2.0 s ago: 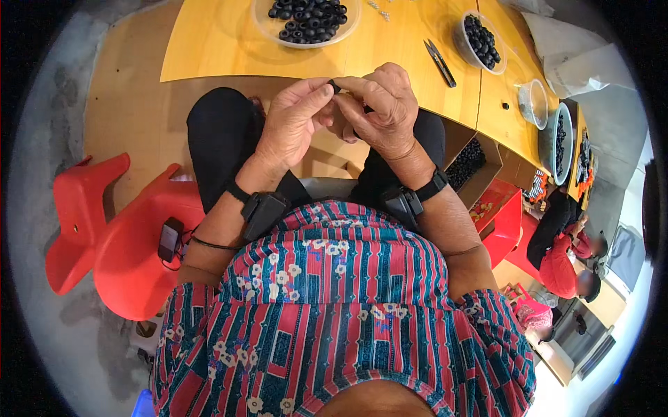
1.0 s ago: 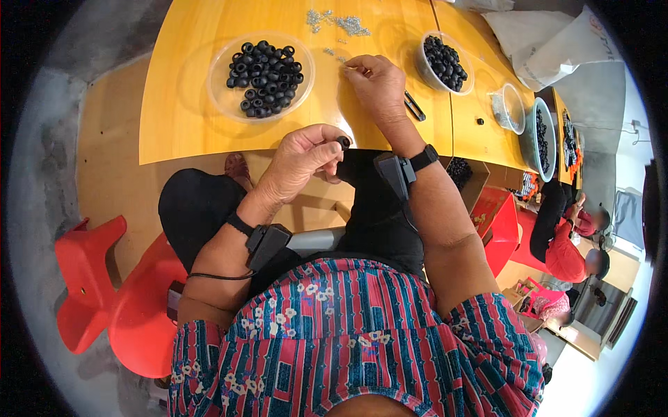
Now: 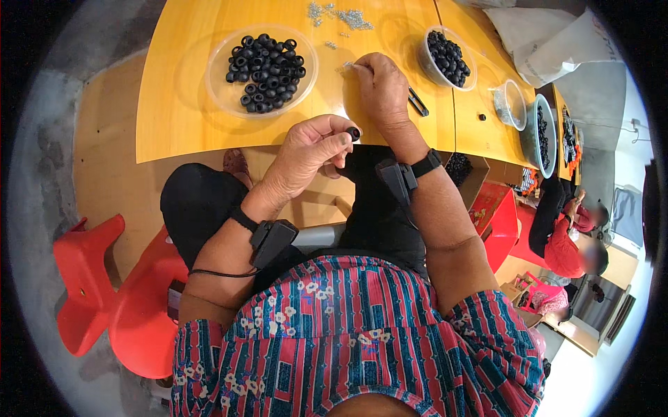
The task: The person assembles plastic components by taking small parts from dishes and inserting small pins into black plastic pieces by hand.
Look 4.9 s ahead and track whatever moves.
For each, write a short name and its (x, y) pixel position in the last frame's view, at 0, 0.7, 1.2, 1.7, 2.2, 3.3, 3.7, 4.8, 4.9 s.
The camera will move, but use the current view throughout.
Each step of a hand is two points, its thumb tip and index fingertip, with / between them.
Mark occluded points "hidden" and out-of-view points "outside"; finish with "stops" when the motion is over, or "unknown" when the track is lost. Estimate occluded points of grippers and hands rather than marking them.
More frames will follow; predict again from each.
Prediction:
black round plastic shell: (353, 133) (353, 129) (347, 121) (347, 123) (352, 123) (350, 126) (350, 126) (347, 125) (345, 127)
small silver metal spring pin: (351, 66) (356, 89) (362, 116) (356, 127) (354, 127) (353, 129) (352, 129) stops
right hand: (355, 69)/(363, 69) (367, 71)/(369, 73) (370, 109)/(365, 112) (363, 120)/(365, 123) (368, 112)/(366, 120) (568, 345)/(529, 352) (575, 334)/(540, 339) (535, 378)/(499, 358) (542, 371)/(508, 352)

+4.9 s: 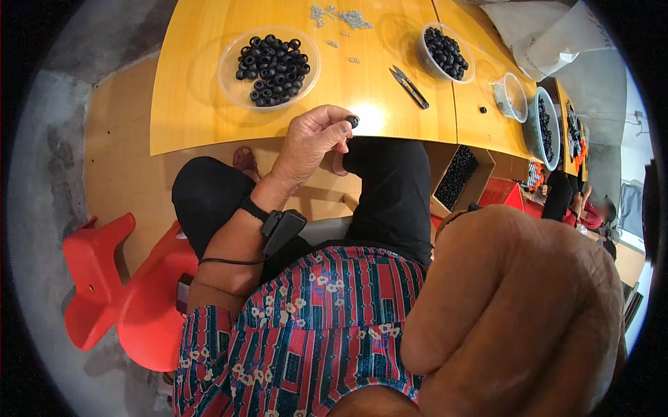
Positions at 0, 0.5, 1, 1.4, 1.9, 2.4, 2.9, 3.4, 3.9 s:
black round plastic shell: (352, 121) (350, 124) (377, 126) (365, 134) hidden hidden hidden hidden hidden
left hand: (350, 124)/(354, 121) (350, 126)/(354, 123) (359, 129)/(363, 127) (361, 136)/(365, 133) (366, 150)/(368, 144) (366, 149)/(368, 148) (369, 147)/(367, 150) (361, 157)/(367, 146) (364, 157)/(370, 145)
right hand: (552, 352)/(516, 333) (541, 343)/(506, 315) (437, 267)/(400, 220) (330, 58)/(330, 50) (283, 60)/(264, 50) (279, 57)/(272, 54) (293, 54)/(280, 57) (266, 57)/(263, 55) (275, 60)/(265, 65)

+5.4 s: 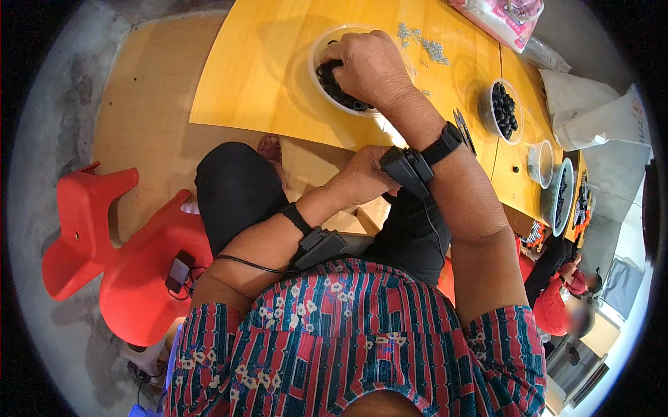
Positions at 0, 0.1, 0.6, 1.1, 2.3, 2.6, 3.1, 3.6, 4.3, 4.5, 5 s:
small black plastic insert: hidden hidden hidden hidden hidden hidden hidden (442, 125) (427, 143) (421, 149) (425, 144)
left hand: (401, 184)/(406, 176) (401, 185)/(404, 177) (407, 184)/(402, 180) (405, 183)/(407, 177) (402, 188)/(417, 175) (400, 191)/(417, 175) (407, 185)/(414, 176) (399, 144)/(405, 145) (398, 145)/(404, 144) (400, 146)/(406, 145) (397, 142)/(404, 139)
right hand: (341, 67)/(330, 58) (341, 67)/(330, 58) (338, 72)/(332, 62) (337, 70)/(333, 67) (350, 79)/(351, 68) (351, 78)/(347, 66) (355, 68)/(355, 60) (447, 128)/(437, 115) unknown

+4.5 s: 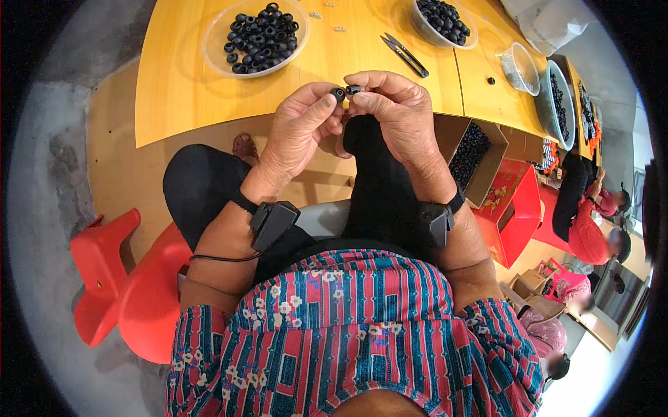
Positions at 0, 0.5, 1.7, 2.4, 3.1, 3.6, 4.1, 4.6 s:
small black plastic insert: (353, 90) (355, 83) (348, 91) (346, 95) (345, 95) (344, 96) stops
left hand: (329, 96)/(340, 93) (323, 93)/(335, 87) (327, 98)/(338, 94) (329, 98)/(338, 95) (333, 99)/(340, 99) (332, 98)/(339, 98) (332, 103)/(339, 103) (332, 103)/(339, 106)
right hand: (358, 95)/(349, 81) (357, 91)/(348, 77) (353, 95)/(354, 86) (354, 99)/(353, 87) (352, 100)/(350, 88) (351, 103)/(350, 93) (351, 105)/(350, 95) (349, 106)/(347, 100)

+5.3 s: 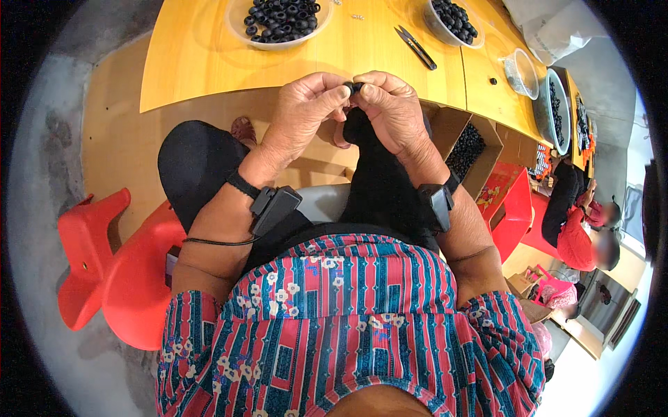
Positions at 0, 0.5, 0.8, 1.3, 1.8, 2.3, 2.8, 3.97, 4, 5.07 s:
small black plastic insert: (357, 87) (358, 86) (356, 86) (356, 89) (355, 93) (356, 92) (356, 92) (353, 100) (353, 100) (358, 89)
left hand: (344, 89)/(349, 91) (344, 91)/(348, 92) (341, 90)/(347, 91) (341, 91)/(349, 92) (344, 95)/(349, 89) (348, 95)/(352, 86) (349, 98)/(355, 84) (364, 113)/(364, 80) (363, 112)/(364, 80) (357, 104)/(358, 77)
right hand: (363, 89)/(355, 81) (366, 88)/(364, 81) (357, 91)/(363, 84) (358, 94)/(365, 87) (361, 97)/(358, 89) (363, 92)/(350, 70) (358, 97)/(357, 59) (354, 112)/(356, 71) (354, 112)/(355, 71) (360, 91)/(360, 53)

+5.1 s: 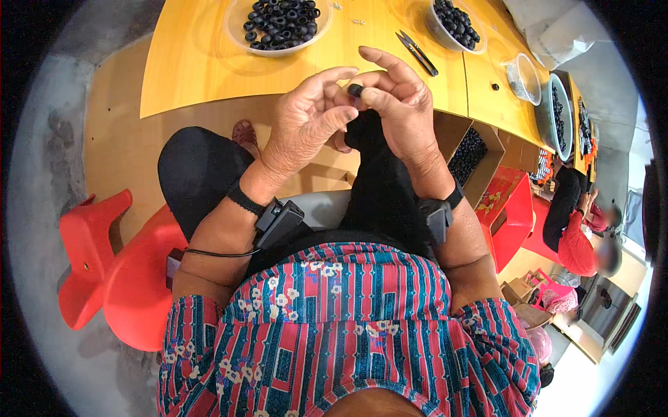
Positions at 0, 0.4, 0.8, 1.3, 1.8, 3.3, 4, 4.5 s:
left hand: (357, 107)/(358, 80) (348, 101)/(347, 91) (346, 101)/(347, 99) (341, 98)/(348, 104) stops
right hand: (360, 93)/(360, 56) (365, 89)/(357, 79) (360, 90)/(353, 84) (355, 94)/(356, 92) (361, 93)/(355, 92) (358, 99)/(363, 91) (358, 101)/(361, 97) (364, 93)/(355, 96)

